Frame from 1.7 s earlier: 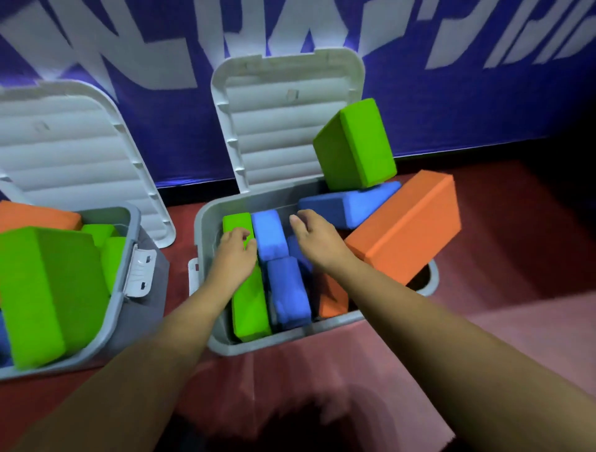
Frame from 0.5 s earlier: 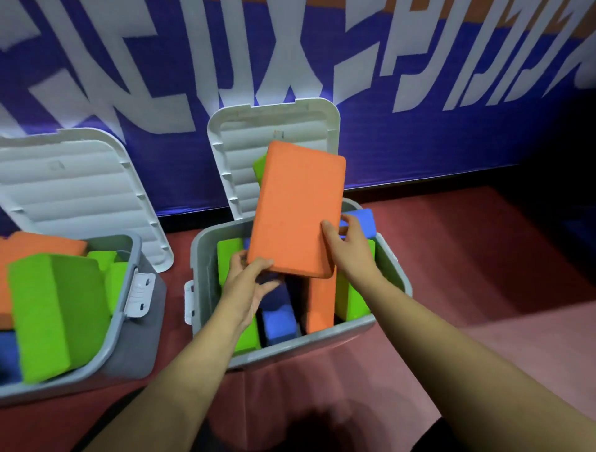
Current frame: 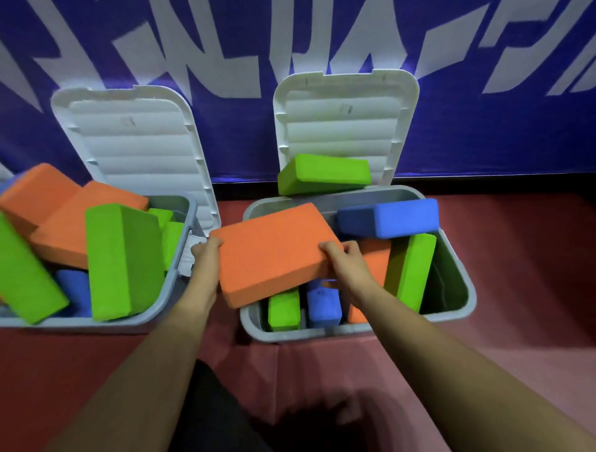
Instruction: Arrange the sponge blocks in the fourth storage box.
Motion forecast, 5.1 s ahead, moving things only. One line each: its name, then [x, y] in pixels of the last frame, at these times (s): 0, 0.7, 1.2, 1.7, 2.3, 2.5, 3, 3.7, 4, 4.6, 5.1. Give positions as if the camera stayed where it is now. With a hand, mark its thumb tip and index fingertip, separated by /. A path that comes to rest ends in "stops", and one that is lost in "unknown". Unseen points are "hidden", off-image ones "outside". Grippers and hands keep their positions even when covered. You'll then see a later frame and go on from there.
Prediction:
orange sponge block: [275, 253] [294, 264] [281, 263] [322, 266] stops
blue sponge block: [388, 219] [388, 219] [383, 218] [297, 203] [293, 240] [278, 233] [281, 239] stops
orange sponge block: [372, 266] [372, 266] [372, 266] [372, 266] [372, 266] [372, 266] [380, 205] [378, 248] [374, 262] [355, 253] [350, 254]
green sponge block: [412, 270] [412, 270] [412, 270] [412, 270] [412, 270] [412, 270] [406, 207] [415, 236] [410, 256] [400, 269] [395, 270]
left hand: [223, 236]/[221, 244] [268, 254]/[261, 228] [308, 276]/[299, 250] [294, 214]/[273, 202] [290, 219]/[285, 198] [328, 219]/[329, 209] [365, 213]/[364, 218] [372, 272]/[356, 254] [380, 272]/[352, 269] [399, 268]/[371, 256] [392, 278]/[370, 257]
right hand: [321, 243]/[331, 252] [343, 246]/[353, 257] [385, 203]/[398, 225] [315, 239]/[325, 228] [329, 236]/[328, 232] [361, 227]/[357, 232] [407, 216]/[413, 217] [403, 239]/[419, 252] [407, 254]/[409, 257] [392, 261]/[393, 264] [373, 253]/[384, 260]

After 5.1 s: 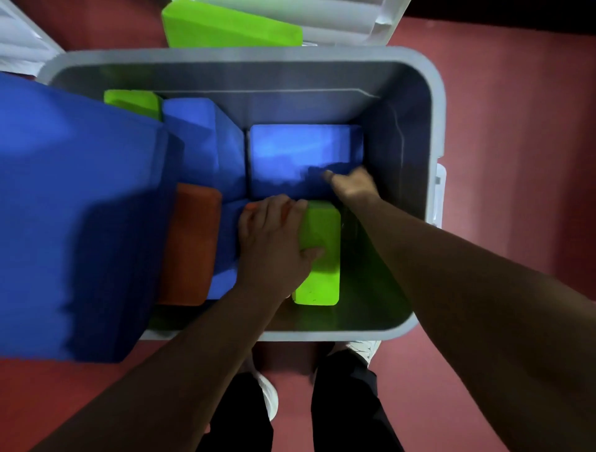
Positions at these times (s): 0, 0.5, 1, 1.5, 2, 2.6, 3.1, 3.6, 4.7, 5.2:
blue sponge block: [79, 216] [79, 216] [79, 216] [79, 216] [79, 216] [79, 216] [79, 216] [79, 216] [136, 114] [332, 142]
orange sponge block: [253, 209] [247, 214] [246, 223] [264, 224] [264, 228] [242, 231] [242, 202] [248, 212] [266, 266] [266, 266]
green sponge block: [319, 253] [316, 252] [322, 269] [337, 271] [337, 259] [318, 250] [304, 246] [311, 250] stops
blue sponge block: [304, 160] [294, 151] [323, 154] [455, 232] [433, 258] [421, 279] [350, 249] [349, 244] hidden [357, 265]
left hand: [319, 249]/[299, 202] [314, 246]/[293, 197] [318, 266]/[294, 216] [328, 257]/[316, 219] [337, 254]/[304, 205] [338, 252]/[299, 208] [302, 246]/[287, 214] [299, 269]/[290, 230] outside/[72, 186] [257, 259]/[223, 192]
right hand: [323, 169]/[343, 172] [306, 168]/[347, 150] [324, 214]/[364, 162] [413, 345]/[555, 282] [413, 338]/[513, 293] [412, 340]/[524, 257] [341, 276]/[374, 226] [335, 239]/[363, 204] [94, 313]/[383, 123] [305, 150]/outside

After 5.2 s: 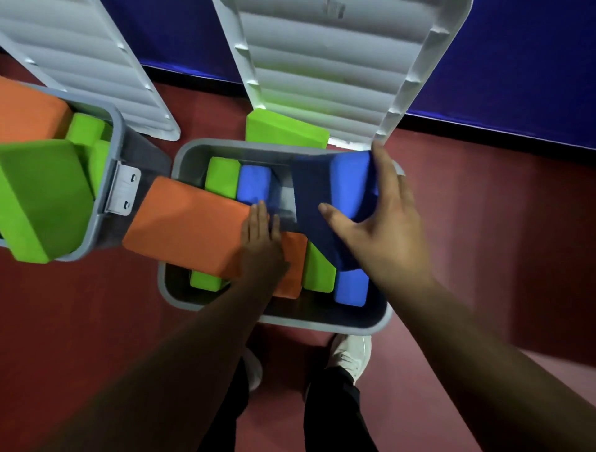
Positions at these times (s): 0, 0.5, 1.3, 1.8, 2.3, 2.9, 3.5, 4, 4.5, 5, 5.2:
orange sponge block: [196, 228] [195, 238] [216, 244] [260, 208] [351, 183] [342, 161] [338, 164] [343, 167] [341, 167] [324, 190] [321, 181]
blue sponge block: [335, 203] [288, 191] [281, 194] stops
left hand: [285, 267]/[271, 223] [245, 229]/[251, 218] [206, 216]/[155, 187] [193, 190]/[193, 187] [302, 245]/[286, 203] [296, 253]/[282, 210] [296, 263]/[277, 213] [299, 250]/[293, 212] [312, 280]/[332, 252] [300, 275]/[305, 271] [284, 210]/[273, 178]
right hand: [326, 205]/[380, 141] [273, 180]/[319, 145] [244, 218]/[270, 214] [229, 197]/[272, 163] [332, 188]/[374, 159] [324, 154]/[360, 134] [335, 144]/[368, 136] [348, 149]/[378, 140] [342, 155]/[373, 138] [304, 200]/[336, 172] [301, 191]/[329, 167]

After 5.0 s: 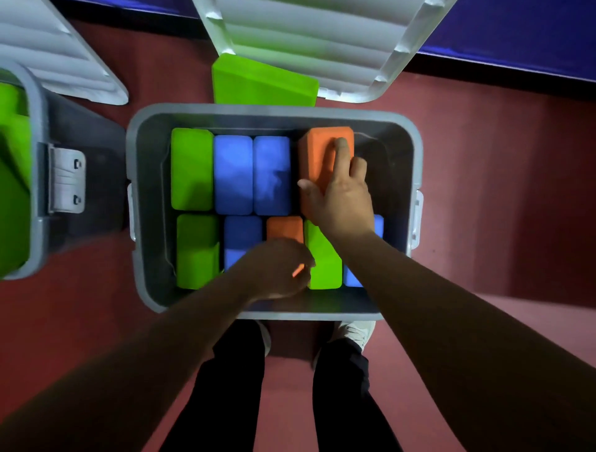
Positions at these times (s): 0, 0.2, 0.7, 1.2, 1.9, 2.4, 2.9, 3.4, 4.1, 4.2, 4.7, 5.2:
orange sponge block: [324, 163] [318, 151] [307, 165] [314, 174] stops
green sponge block: [264, 84] [264, 84] [264, 84] [264, 84] [267, 81] [263, 60] [345, 104] [389, 182] [356, 174] [355, 163] [353, 165] [351, 174]
left hand: [306, 270]/[310, 262] [278, 193]/[259, 152] [275, 169]/[254, 151] [253, 60]/[233, 62] [246, 56]/[239, 65] [199, 6]/[160, 10] [227, 122]/[230, 125] [322, 204]/[310, 152] [317, 206]/[307, 156] [313, 204]/[308, 157] [266, 178]/[258, 139] [247, 184]/[235, 143]
right hand: [303, 180]/[340, 141] [296, 167]/[329, 133] [297, 170]/[317, 144] [304, 71]/[329, 74] [298, 56]/[318, 60] [324, 18]/[320, 39] [429, 84]/[457, 110] [386, 181]/[451, 112] [342, 162]/[380, 99] [333, 169]/[363, 122] [330, 177]/[347, 146] [309, 182]/[346, 151]

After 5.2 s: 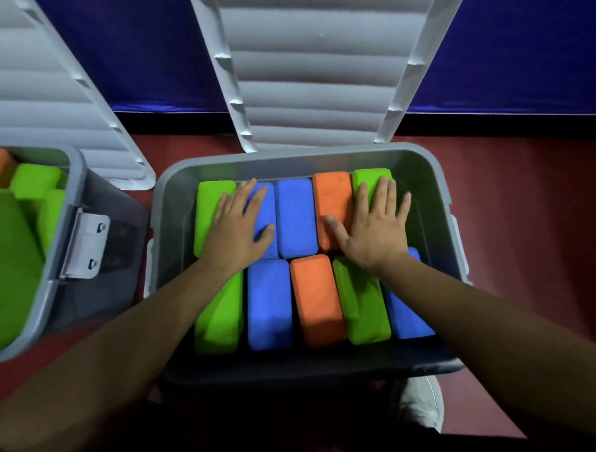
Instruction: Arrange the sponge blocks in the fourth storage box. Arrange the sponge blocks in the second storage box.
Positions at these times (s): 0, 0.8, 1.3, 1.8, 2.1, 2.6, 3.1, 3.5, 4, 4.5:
green sponge block: [17, 266] [17, 266] [17, 266] [17, 266] [17, 266] [17, 266] [17, 266] [17, 266] outside outside
left hand: [271, 224]/[258, 188] [325, 294]/[315, 234] [356, 263]/[341, 220] [355, 281]/[347, 216] [334, 250]/[315, 208] unknown
right hand: [335, 212]/[366, 182] [355, 265]/[366, 230] [385, 253]/[396, 224] [385, 273]/[388, 230] [374, 249]/[388, 220] unknown

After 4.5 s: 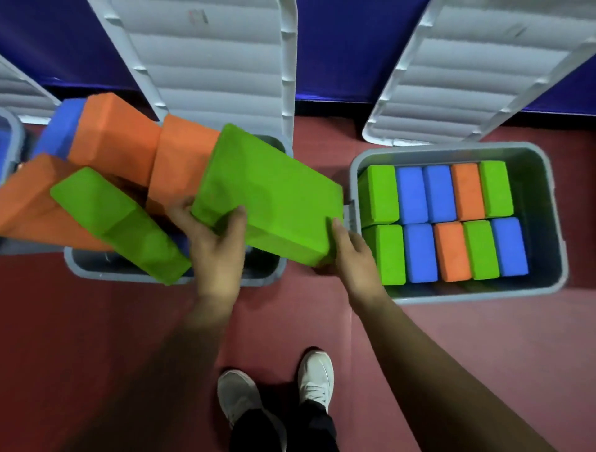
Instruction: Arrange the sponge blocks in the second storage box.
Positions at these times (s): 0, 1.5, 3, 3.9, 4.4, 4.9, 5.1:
green sponge block: [270, 198] [299, 235] stops
green sponge block: [121, 226] [130, 213] hidden hidden hidden hidden hidden
orange sponge block: [39, 205] [65, 184] [315, 221] [326, 224] [348, 205] [341, 191] [354, 200]
left hand: [241, 211]/[202, 197] [26, 192]/[8, 159] [268, 191]/[256, 200] [287, 193]/[272, 194] [310, 184]/[286, 147] [235, 160]/[229, 143] [152, 173]/[154, 160]
right hand: [331, 217]/[330, 231] [68, 236]/[126, 181] [410, 220]/[400, 236] [366, 187]/[416, 173] [377, 197]/[429, 207] [328, 165]/[379, 142] [233, 193]/[276, 164]

